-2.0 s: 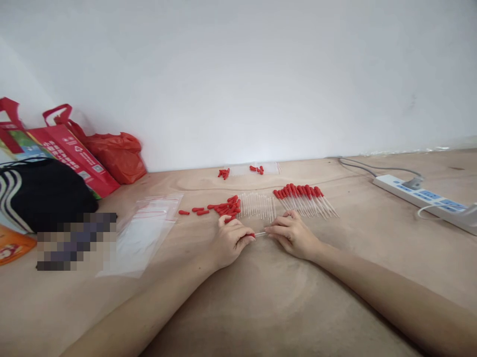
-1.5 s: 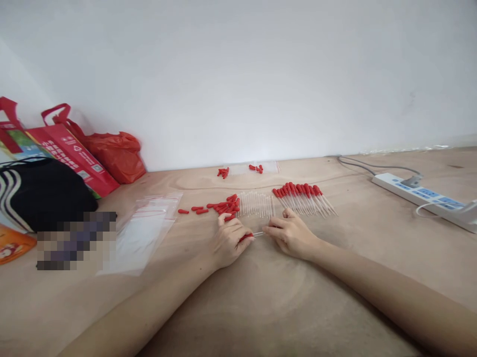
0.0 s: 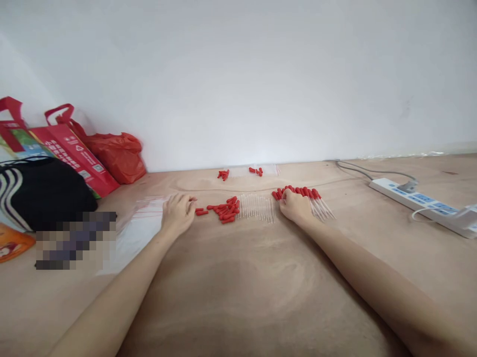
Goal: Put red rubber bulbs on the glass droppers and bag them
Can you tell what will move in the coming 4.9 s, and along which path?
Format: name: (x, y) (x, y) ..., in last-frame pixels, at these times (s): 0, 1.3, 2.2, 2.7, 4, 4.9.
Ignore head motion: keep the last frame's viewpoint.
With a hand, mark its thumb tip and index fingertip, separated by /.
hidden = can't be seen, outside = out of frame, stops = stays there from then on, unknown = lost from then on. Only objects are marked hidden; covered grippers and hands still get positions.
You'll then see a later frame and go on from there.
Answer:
red rubber bulb: hidden (243, 228) (247, 232) (248, 237) (273, 196) hidden
glass dropper tube: hidden (275, 196) (261, 231) (263, 236) (279, 203) hidden
left hand: (195, 203)/(196, 201) (248, 230)/(252, 228) (252, 233)/(253, 234) (254, 239)/(252, 241) (243, 230)/(245, 222) (232, 218)/(229, 214)
right hand: (284, 200)/(285, 199) (276, 202)/(276, 203) (267, 234)/(264, 236) (267, 236)/(263, 237) (282, 200)/(282, 199) (268, 205)/(273, 210)

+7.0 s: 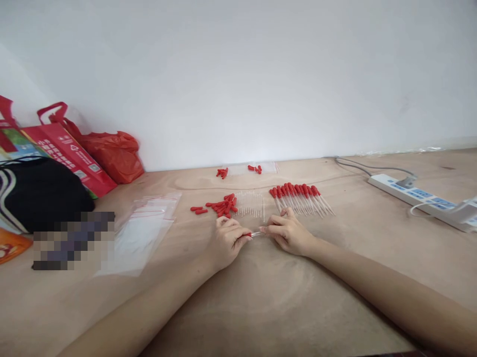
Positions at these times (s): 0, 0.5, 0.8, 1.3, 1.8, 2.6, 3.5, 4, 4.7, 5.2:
red rubber bulb: (247, 235) (247, 238) (248, 239) (266, 192) (268, 192) (264, 194) stops
glass dropper tube: (259, 233) (260, 236) (260, 237) (273, 199) hidden hidden (270, 206) stops
red rubber bulb: hidden hidden hidden hidden (222, 215) (233, 214) (246, 227) (247, 228) (249, 238) (253, 241)
glass dropper tube: hidden hidden hidden hidden hidden hidden (261, 229) (261, 228) (261, 236) (260, 239)
left hand: (251, 235)/(251, 237) (253, 239)/(252, 242) (253, 240)/(253, 242) (231, 220)/(230, 214) (226, 217)/(225, 214) (231, 218)/(233, 213) (245, 229)/(251, 225) (247, 229)/(252, 230) (253, 238)/(254, 240) (254, 239)/(257, 240)
right hand: (269, 231)/(260, 234) (267, 236)/(260, 237) (263, 237)/(259, 240) (274, 199)/(274, 202) (274, 199)/(275, 197) (268, 202)/(270, 206) (267, 231)/(263, 232) (267, 231)/(264, 231) (270, 235)/(264, 237) (265, 238)/(262, 239)

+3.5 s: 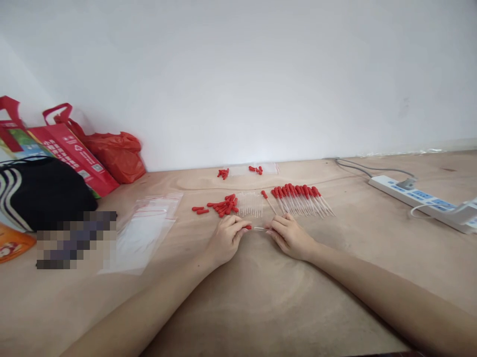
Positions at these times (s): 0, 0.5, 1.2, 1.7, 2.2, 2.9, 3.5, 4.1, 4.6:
red rubber bulb: (247, 227) (248, 228) (251, 238) (254, 240) (268, 197) (267, 193) hidden hidden hidden
glass dropper tube: (262, 229) (262, 228) (262, 236) (261, 239) (279, 206) hidden hidden hidden hidden
red rubber bulb: hidden hidden hidden hidden hidden hidden hidden (225, 212) (246, 233)
glass dropper tube: hidden hidden hidden hidden hidden hidden hidden (263, 194) (273, 224)
left hand: (246, 229)/(252, 225) (248, 229)/(253, 230) (254, 237)/(256, 240) (256, 239)/(258, 240) (251, 241)/(251, 218) (253, 246)/(257, 230) (229, 214)/(226, 211) (230, 211)/(227, 209) (244, 233)/(244, 233)
right hand: (268, 232)/(264, 232) (268, 231)/(265, 231) (271, 235)/(265, 237) (266, 238)/(263, 239) (279, 209)/(280, 214) (269, 198)/(272, 201) (266, 204)/(266, 205) (265, 198)/(270, 200) (282, 227)/(275, 225)

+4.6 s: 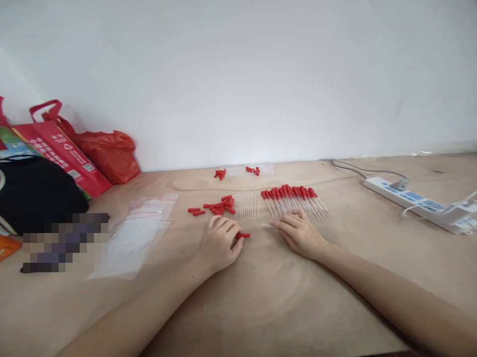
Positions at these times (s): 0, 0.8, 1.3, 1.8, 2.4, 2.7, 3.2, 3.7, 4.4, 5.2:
red rubber bulb: (243, 235) (248, 232) (250, 235) (250, 237) (249, 240) (249, 231) (268, 189) hidden hidden hidden
glass dropper tube: (271, 226) (262, 233) (262, 235) (262, 236) (261, 238) (263, 232) (273, 198) hidden hidden hidden
red rubber bulb: hidden hidden hidden hidden hidden hidden hidden hidden (211, 207) (244, 233)
left hand: (241, 236)/(241, 235) (249, 232)/(253, 232) (251, 236)/(255, 238) (252, 239)/(254, 241) (254, 239)/(253, 242) (250, 236)/(251, 227) (253, 255)/(260, 233) (253, 255)/(260, 233) (218, 205)/(217, 202) (246, 236)/(247, 228)
right hand: (279, 229)/(272, 227) (275, 233)/(265, 233) (276, 233)/(263, 234) (275, 237)/(264, 236) (266, 238)/(263, 241) (268, 231)/(268, 233) (273, 198)/(273, 196) (259, 201)/(264, 203) (258, 201)/(261, 205) (276, 230)/(266, 226)

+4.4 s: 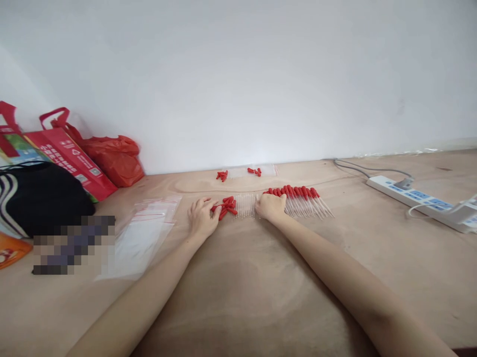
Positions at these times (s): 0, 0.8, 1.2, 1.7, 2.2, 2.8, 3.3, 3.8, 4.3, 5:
red rubber bulb: (214, 208) (247, 233) (251, 232) (253, 234) (254, 239) (252, 242) (249, 233) (267, 190) hidden hidden
glass dropper tube: hidden (271, 227) (266, 233) (265, 235) (264, 236) (263, 241) (263, 232) (272, 199) hidden hidden
left hand: (220, 207)/(220, 203) (248, 236)/(249, 229) (250, 231)/(253, 232) (254, 235)/(256, 237) (256, 238)/(257, 242) (257, 242)/(257, 245) (253, 235)/(253, 227) (251, 238)/(257, 231) (244, 228)/(249, 225) (228, 205)/(231, 204)
right hand: (260, 201)/(263, 206) (278, 231)/(269, 227) (274, 233)/(265, 231) (274, 234)/(261, 233) (271, 236)/(262, 236) (267, 240)/(265, 243) (269, 231)/(264, 232) (272, 199)/(272, 196) (260, 202)/(263, 204) (256, 204)/(258, 208)

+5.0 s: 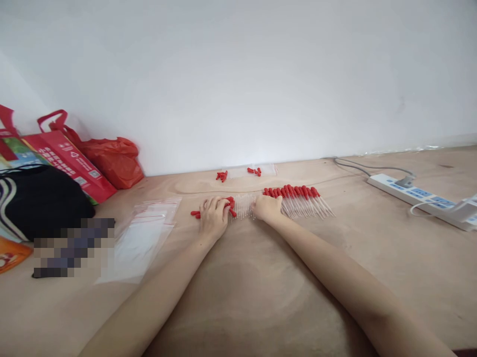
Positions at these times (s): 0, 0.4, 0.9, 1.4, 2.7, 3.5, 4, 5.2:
red rubber bulb: (227, 206) (241, 228) (250, 233) (249, 236) (264, 206) (265, 195) stops
glass dropper tube: hidden (262, 201) (262, 230) (261, 234) (277, 214) (270, 209) stops
red rubber bulb: hidden hidden hidden hidden hidden hidden (233, 215) (251, 234)
left hand: (228, 206)/(231, 205) (244, 229)/(245, 227) (250, 235)/(253, 233) (250, 236)/(253, 238) (244, 235)/(247, 228) (246, 237)/(251, 230) (235, 216)/(235, 210) (254, 243)/(252, 232)
right hand: (256, 204)/(258, 208) (264, 205)/(266, 207) (272, 231)/(263, 230) (272, 235)/(260, 235) (279, 217)/(276, 217) (282, 197)/(282, 196) (252, 203)/(258, 207) (275, 233)/(274, 232)

